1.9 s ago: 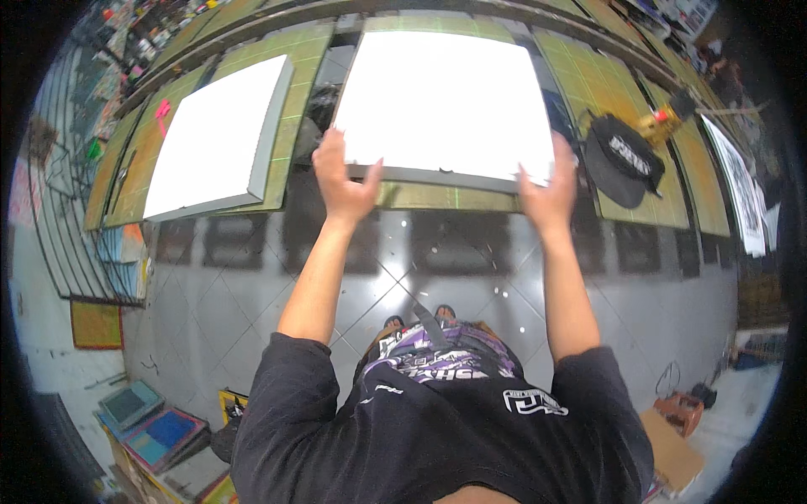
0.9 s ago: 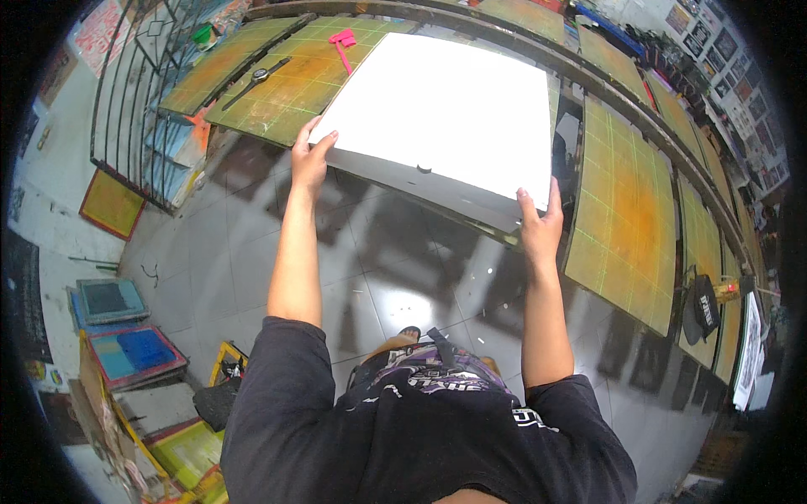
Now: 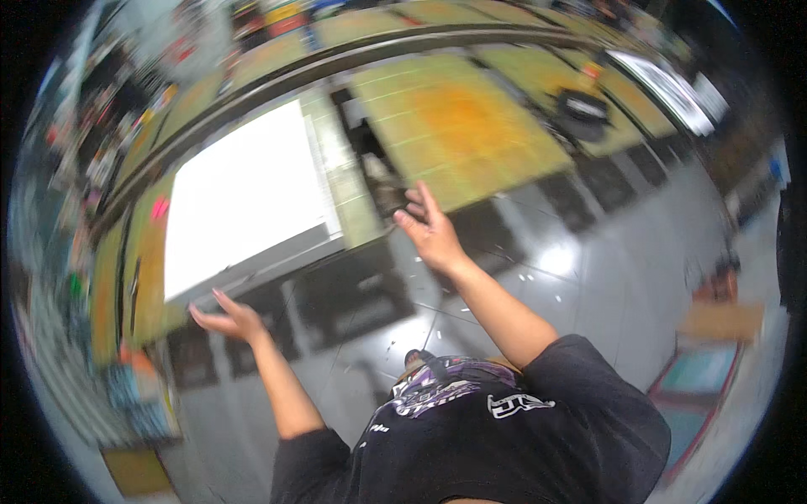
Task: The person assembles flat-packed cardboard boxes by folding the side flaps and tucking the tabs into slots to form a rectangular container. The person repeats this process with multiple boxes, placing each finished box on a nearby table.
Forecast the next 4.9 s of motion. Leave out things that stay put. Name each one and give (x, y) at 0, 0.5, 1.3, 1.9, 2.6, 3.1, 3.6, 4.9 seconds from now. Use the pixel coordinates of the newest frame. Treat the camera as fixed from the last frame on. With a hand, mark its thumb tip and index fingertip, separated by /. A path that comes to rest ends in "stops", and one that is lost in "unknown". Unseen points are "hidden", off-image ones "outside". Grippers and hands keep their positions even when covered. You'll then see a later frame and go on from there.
brown flat cardboard box blank: (721, 321) (721, 321) (721, 321) (727, 331) (723, 339) (706, 323) (681, 410) (417, 161)
left hand: (214, 290)/(193, 303) (594, 254)/(588, 245) (647, 286)/(640, 284) (735, 287)/(731, 286) (741, 273)/(738, 273) (740, 271)/(746, 267) (747, 304)/(745, 309) (630, 419)/(581, 453)
right hand: (396, 216)/(420, 182) (666, 350)/(670, 351) (703, 376)/(700, 382) (754, 324)/(756, 327) (760, 317)/(762, 320) (770, 283)/(770, 284) (725, 246)/(725, 239) (606, 120)/(598, 126)

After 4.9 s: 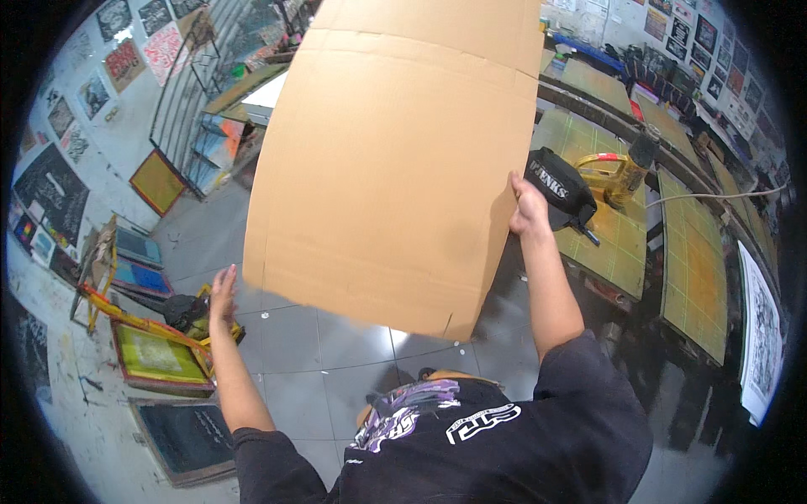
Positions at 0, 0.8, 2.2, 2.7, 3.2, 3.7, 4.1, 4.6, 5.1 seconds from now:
brown flat cardboard box blank: (403, 139) (374, 188) (371, 181) (372, 184) (370, 185) (369, 186) (371, 188) (370, 189) hidden
left hand: (229, 267)/(224, 270) (274, 232)/(301, 219) (294, 214)/(317, 198) (297, 218)/(321, 205) (292, 217)/(317, 202) (291, 219)/(314, 203) unknown
right hand: (510, 173)/(499, 174) (446, 181)/(457, 164) (331, 210)/(337, 187) (332, 212)/(335, 187) (324, 211)/(336, 187) (330, 212)/(339, 189) (329, 210)/(336, 188) (327, 211)/(331, 188) (349, 198)/(354, 189)

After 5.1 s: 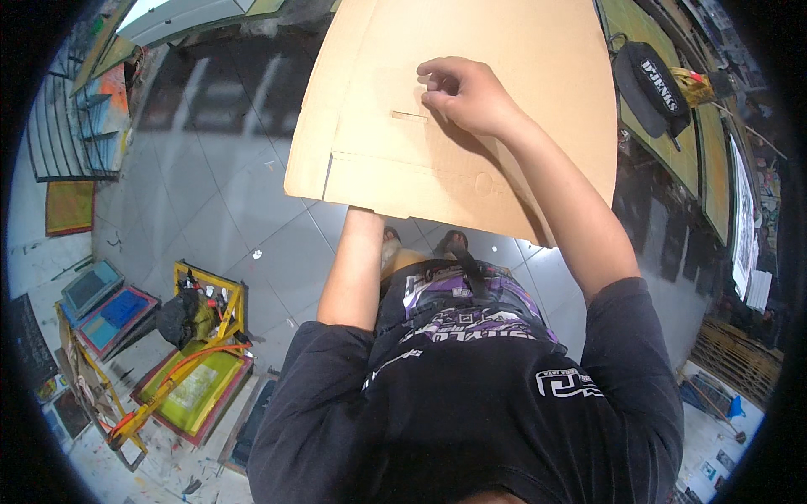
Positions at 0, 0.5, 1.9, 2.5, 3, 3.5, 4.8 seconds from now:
right hand: (428, 90)/(423, 70) (428, 92)/(424, 74) (429, 142)/(416, 89) (427, 144)/(415, 99) (421, 141)/(414, 93) (452, 111)/(442, 71) (439, 112)/(437, 64)

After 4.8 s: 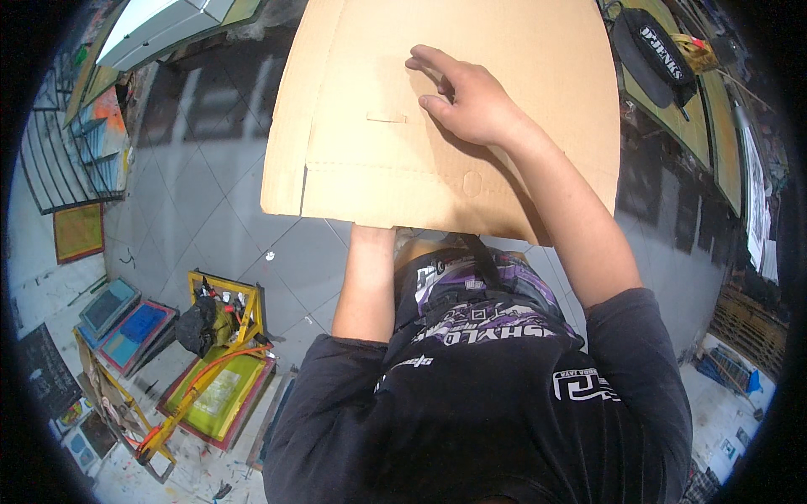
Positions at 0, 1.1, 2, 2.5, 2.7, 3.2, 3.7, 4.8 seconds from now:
brown flat cardboard box blank: hidden hidden (446, 71) (447, 70) (447, 69) (444, 59) hidden (483, 75)
right hand: (426, 98)/(418, 48) (404, 89)/(416, 40) (399, 112)/(398, 94) (392, 112)/(396, 102) (390, 113)/(397, 103) (395, 97)/(394, 94) (495, 83)/(483, 72) (554, 168)/(544, 131)

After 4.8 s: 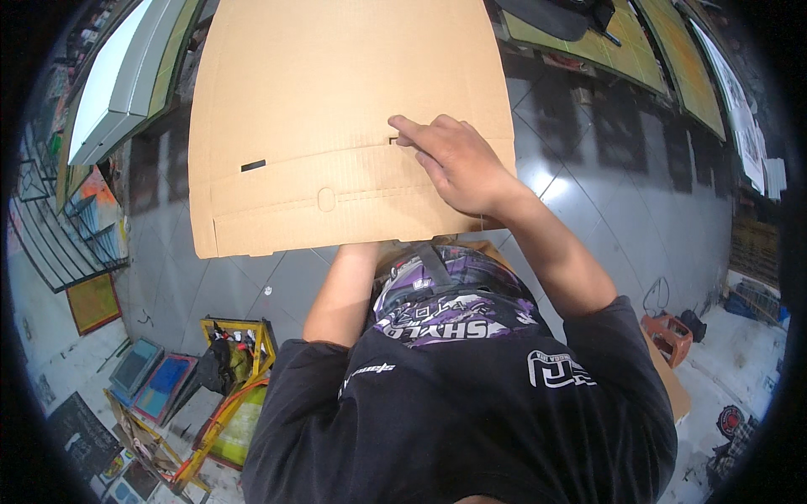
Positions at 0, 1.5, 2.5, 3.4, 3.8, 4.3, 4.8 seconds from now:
brown flat cardboard box blank: (347, 88) hidden (352, 104) (388, 34) (391, 17) (404, 15) (374, 23)
right hand: (425, 156)/(399, 123) (514, 168)/(527, 137) (460, 219)/(433, 194) (523, 228)/(492, 195) (604, 135)/(617, 113) (550, 111)/(554, 90) (528, 112)/(540, 63)

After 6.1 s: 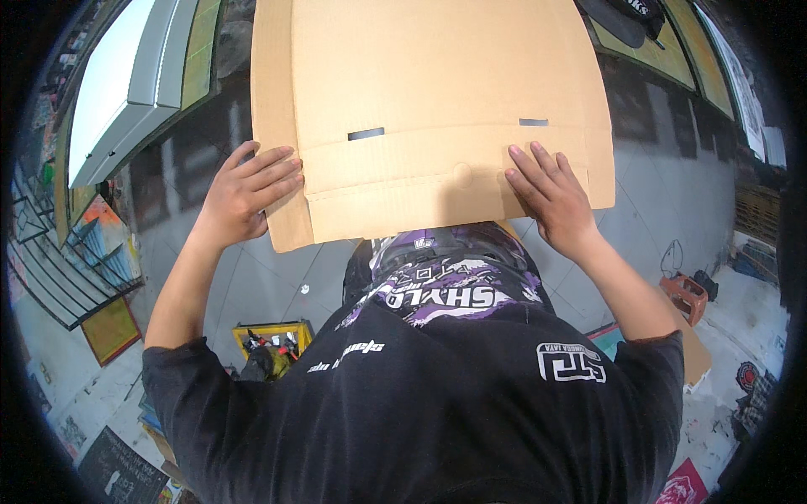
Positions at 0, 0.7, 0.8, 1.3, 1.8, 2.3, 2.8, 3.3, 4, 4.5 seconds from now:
brown flat cardboard box blank: (435, 82) (432, 83) (431, 81) (436, 85) (441, 80) (438, 56) (439, 10) (423, 14) (432, 41) (432, 38)
left hand: (272, 202)/(298, 180) (291, 176)/(298, 156) (266, 173)/(267, 157) (340, 147)/(339, 136) (339, 145)/(343, 137) (344, 150)/(342, 133) (307, 96)/(301, 88) (307, 99)/(338, 66) (299, 178)/(313, 143) (309, 130)/(318, 106)
right hand: (535, 200)/(510, 171) (533, 202)/(508, 178) (531, 202)/(507, 178) (537, 205)/(509, 178) (542, 190)/(515, 167) (533, 142)/(509, 129) (552, 78)/(519, 64) (552, 90)/(528, 83) (530, 139)/(467, 111) (529, 120)/(473, 92)

